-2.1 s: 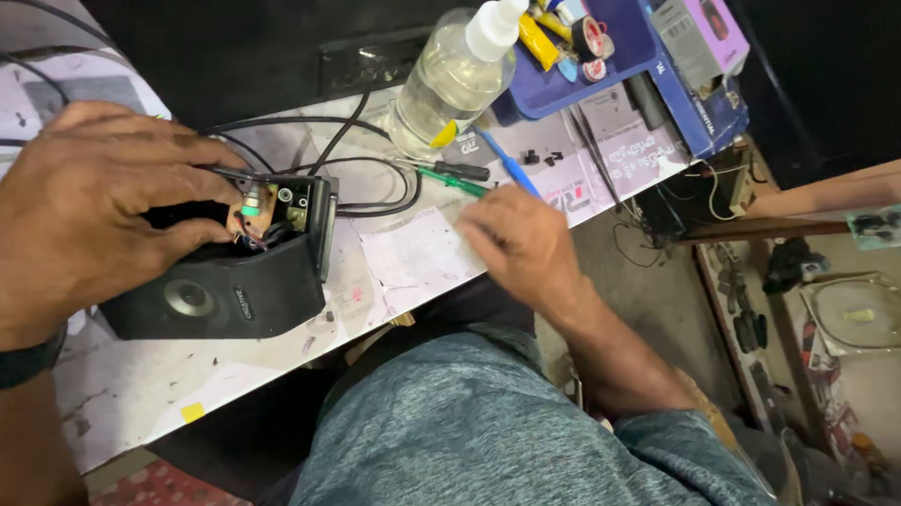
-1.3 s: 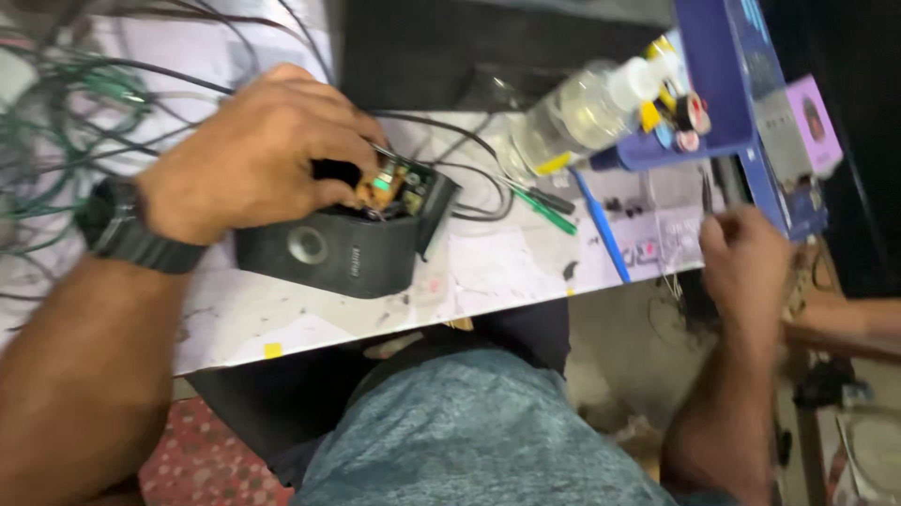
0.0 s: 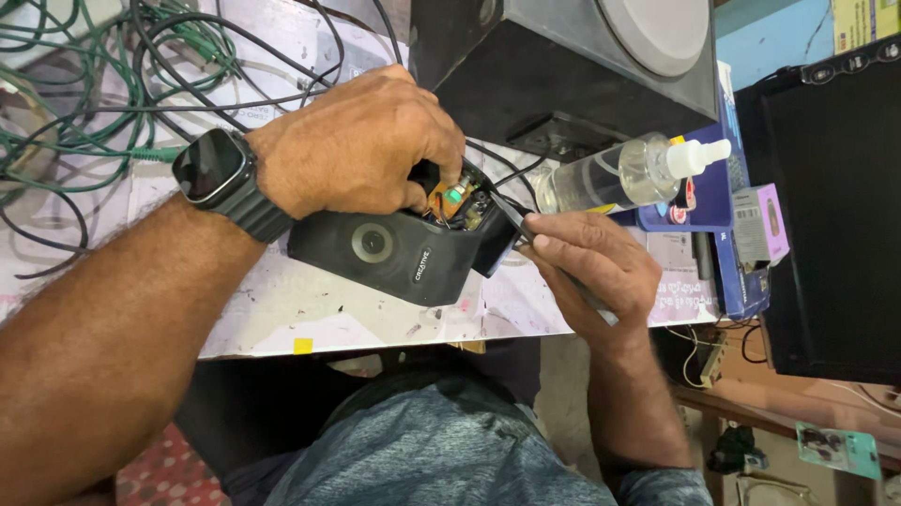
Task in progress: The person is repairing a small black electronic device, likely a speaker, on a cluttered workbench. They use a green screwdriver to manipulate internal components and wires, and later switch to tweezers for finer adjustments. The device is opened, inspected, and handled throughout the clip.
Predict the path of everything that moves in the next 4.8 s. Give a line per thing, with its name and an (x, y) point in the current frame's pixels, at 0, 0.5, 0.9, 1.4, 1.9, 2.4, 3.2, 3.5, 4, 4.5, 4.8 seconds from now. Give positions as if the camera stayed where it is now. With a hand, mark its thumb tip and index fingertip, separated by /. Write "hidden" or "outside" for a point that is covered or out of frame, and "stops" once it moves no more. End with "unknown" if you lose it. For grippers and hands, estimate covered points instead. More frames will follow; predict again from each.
small black Creative speaker: (401, 242) (403, 241) (405, 240) (406, 238) (406, 238) (419, 231) (418, 229) (416, 227) stops
metal tweezers: (552, 256) (546, 252) (543, 244) (541, 240) (541, 237) (556, 222) (538, 237) (538, 231) (544, 212) (544, 201) (549, 193)
left hand: (419, 207)/(443, 184) (420, 201)/(445, 185) (421, 194)/(446, 180) (424, 196)/(446, 179) (425, 198)/(446, 177) (430, 191)/(446, 173) (423, 188)/(442, 168) (420, 188)/(437, 169) (417, 187)/(438, 167) (417, 193)/(442, 167) (419, 198)/(444, 167)
right hand: (522, 245)/(541, 238) (520, 245)/(529, 238) (516, 236)/(527, 230) (515, 231)/(525, 222) (517, 235)/(538, 225) (531, 217)/(553, 205) (508, 215)/(534, 223) (504, 211)/(530, 219) (515, 200)/(531, 205) (515, 189)/(525, 193) (518, 181)/(528, 186)

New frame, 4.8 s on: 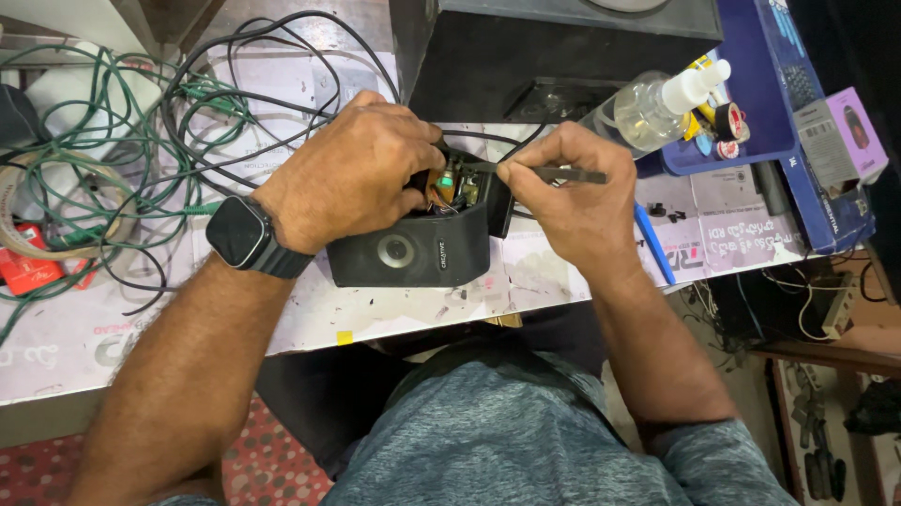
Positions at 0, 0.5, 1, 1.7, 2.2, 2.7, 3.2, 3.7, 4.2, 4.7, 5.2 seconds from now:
metal tweezers: (535, 171) (536, 163) (537, 163) (529, 198) (529, 199) (526, 199) (534, 201) (528, 193) (530, 197) (526, 199) (528, 207)
right hand: (505, 167)/(516, 169) (506, 160)/(518, 162) (507, 157)/(519, 164) (504, 191)/(522, 190) (504, 190)/(522, 193) (501, 187)/(517, 192) (507, 192)/(529, 195) (502, 184)/(521, 190) (504, 186)/(522, 191) (502, 188)/(519, 193) (506, 199)/(524, 203)

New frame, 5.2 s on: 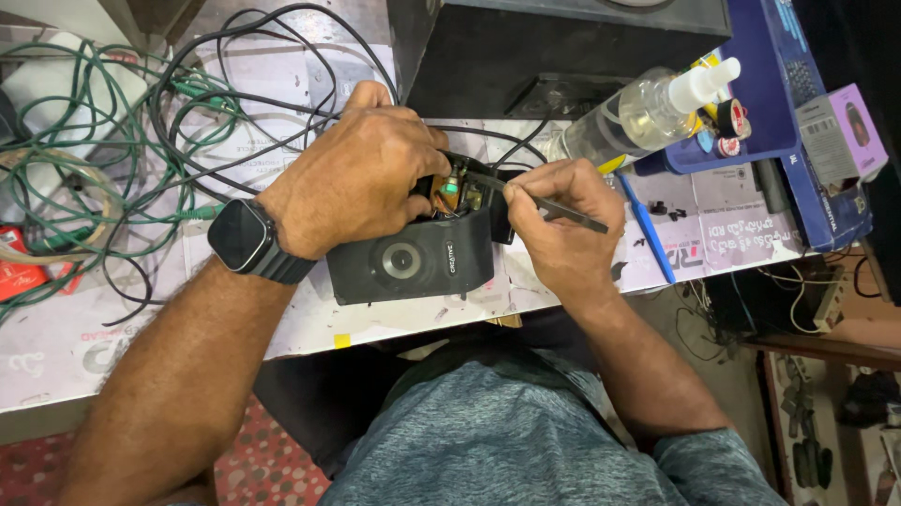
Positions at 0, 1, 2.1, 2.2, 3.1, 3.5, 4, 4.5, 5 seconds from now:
small black Creative speaker: (418, 239) (418, 242) (418, 242) (418, 242) (417, 242) (430, 232) (442, 208) (442, 207) (442, 218)
metal tweezers: (536, 202) (533, 209) (535, 207) (535, 207) (587, 225) (542, 208) (540, 235) (539, 257) (517, 296)
left hand: (424, 216)/(439, 180) (427, 216)/(443, 180) (426, 218)/(442, 182) (424, 218)/(441, 185) (424, 209)/(438, 179) (444, 190)/(444, 174) (442, 200)/(439, 187) (436, 215)/(446, 198) (421, 220)/(422, 212)
right hand: (513, 193)/(532, 198) (510, 195)/(532, 203) (509, 193)/(529, 201) (509, 194)/(529, 200) (566, 227)/(574, 208) (483, 272)/(540, 221) (488, 262)/(540, 247) (496, 276)/(542, 261) (523, 300)/(532, 295)

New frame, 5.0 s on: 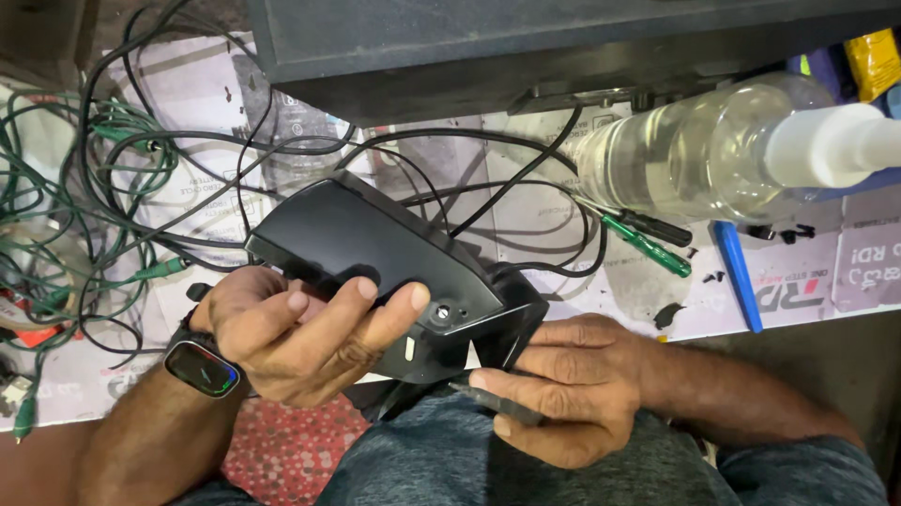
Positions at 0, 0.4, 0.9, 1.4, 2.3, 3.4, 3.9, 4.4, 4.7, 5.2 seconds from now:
small black Creative speaker: (400, 292) (402, 292) (377, 324) (371, 346) (365, 314) (391, 317) (392, 312) (389, 315) (383, 319) (382, 323)
metal tweezers: (497, 403) (495, 404) (588, 419) (563, 386) (568, 304) (495, 329) (491, 322) (491, 320) (493, 321) (526, 334)
left hand: (361, 311)/(379, 275) (379, 325)/(399, 285) (385, 280)/(366, 280) (382, 277)/(374, 274) (382, 274)/(391, 241) (400, 283)/(408, 243) (400, 284)/(409, 238) (390, 282)/(404, 245) (385, 283)/(402, 246) (381, 285)/(401, 251)
right hand: (509, 401)/(511, 416) (501, 406)/(514, 419) (564, 425)/(584, 420) (557, 385)/(578, 381) (559, 301)/(590, 310) (512, 338)/(515, 364) (504, 331)/(506, 356) (508, 325)/(510, 352) (510, 338)/(519, 359) (522, 325)/(539, 343)

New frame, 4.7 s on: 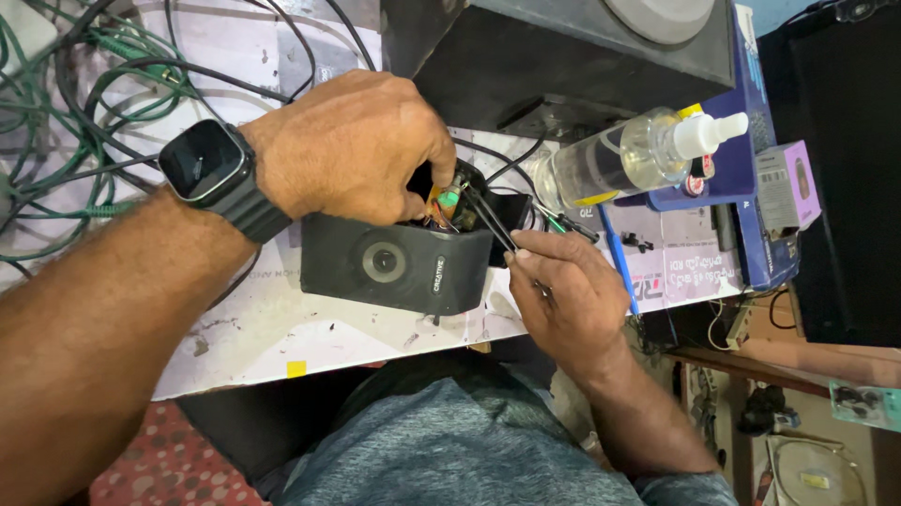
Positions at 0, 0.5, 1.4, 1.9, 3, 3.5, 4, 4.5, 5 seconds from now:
small black Creative speaker: (404, 245) (409, 243) (414, 236) (414, 233) (410, 231) (412, 233) (420, 232) stops
metal tweezers: (505, 236) (527, 246) (516, 239) stops
right hand: (511, 256)/(530, 256) (521, 245)/(541, 246) (506, 239)/(535, 244) (504, 233)/(532, 240) (505, 224)/(532, 234) (502, 228)/(532, 239) (504, 222)/(536, 232) (510, 221)/(540, 235) (503, 229)/(536, 235)

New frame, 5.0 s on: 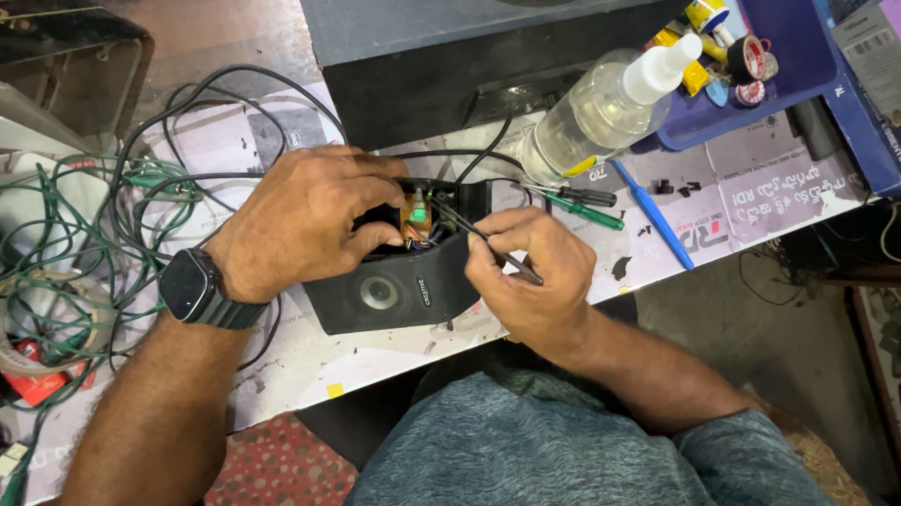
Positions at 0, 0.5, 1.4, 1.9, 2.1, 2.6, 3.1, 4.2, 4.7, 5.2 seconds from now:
metal tweezers: (487, 242) (489, 262) (482, 259) (480, 256) (480, 256) (497, 252) (489, 235) (498, 228) (492, 233) (491, 249)
right hand: (473, 239)/(500, 240) (469, 255)/(497, 257) (465, 256)/(492, 263) (464, 256)/(490, 269) (465, 258)/(491, 265) (480, 251)/(506, 252) (481, 238)/(506, 240) (493, 227)/(518, 232) (485, 230)/(509, 235) (481, 246)/(509, 250)

